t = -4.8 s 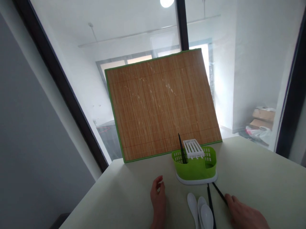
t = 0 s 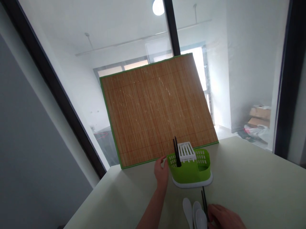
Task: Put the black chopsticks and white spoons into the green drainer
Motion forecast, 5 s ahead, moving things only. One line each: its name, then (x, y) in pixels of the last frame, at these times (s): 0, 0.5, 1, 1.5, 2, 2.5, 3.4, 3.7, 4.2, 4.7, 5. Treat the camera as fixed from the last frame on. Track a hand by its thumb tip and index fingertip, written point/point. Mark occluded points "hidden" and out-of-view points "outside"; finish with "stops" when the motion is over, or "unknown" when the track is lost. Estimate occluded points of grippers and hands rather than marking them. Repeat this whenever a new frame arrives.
pair of black chopsticks: hidden (214, 206) (217, 202) (221, 197) (217, 200) (215, 204) (163, 145) (151, 140) (177, 153) stops
left hand: (165, 160)/(165, 157) (165, 190)/(165, 185) (170, 193)/(172, 187) (171, 194)/(173, 188) (213, 202)/(207, 182) (214, 200)/(218, 194) (158, 141)/(156, 138) (147, 136)/(145, 135) (175, 149)/(175, 148) (176, 153)/(176, 153) (172, 167)/(173, 166)

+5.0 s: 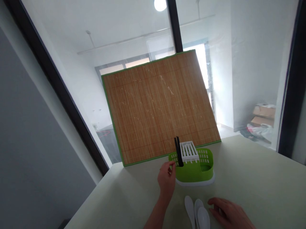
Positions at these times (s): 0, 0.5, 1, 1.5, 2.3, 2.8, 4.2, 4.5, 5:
white soup spoon: (204, 219) (206, 220) (204, 205) (205, 208) (172, 152) (175, 155) stops
white soup spoon: (198, 207) (198, 207) (198, 207) (198, 207) (198, 207) (198, 207) (201, 206) (199, 204) (195, 200)
left hand: (174, 166)/(175, 164) (196, 209)/(200, 209) (194, 206)/(196, 202) (201, 201)/(202, 202) (168, 146)/(168, 147) (172, 154)/(171, 152) (198, 199)/(200, 194) (195, 197)/(198, 194) (189, 192)/(190, 194)
right hand: (213, 210)/(209, 207) (208, 210)/(213, 218) (206, 193)/(205, 192) (210, 202)/(208, 199) (211, 197)/(208, 197) (206, 198)/(205, 200) (205, 192)/(201, 186) (204, 193)/(199, 185) (206, 199)/(200, 187)

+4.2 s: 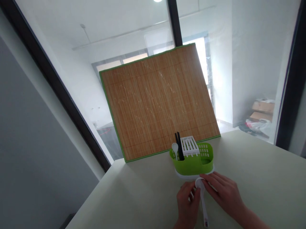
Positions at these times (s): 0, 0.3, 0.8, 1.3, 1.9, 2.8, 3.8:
white soup spoon: (202, 196) (200, 194) (197, 190) (170, 142) (175, 150) stops
white soup spoon: (191, 198) (191, 198) (191, 198) (191, 198) (191, 198) (193, 202) (191, 184)
left hand: (199, 189)/(200, 185) (196, 188)/(199, 185) (190, 184)/(191, 185) (165, 140)/(165, 141) (172, 148)/(169, 143) (189, 196)/(190, 200) (184, 180)/(185, 181)
right hand: (206, 183)/(201, 178) (205, 184)/(200, 177) (207, 189)/(201, 178) (210, 186)/(204, 181) (206, 187)/(202, 185) (198, 201)/(202, 207) (199, 193)/(197, 194)

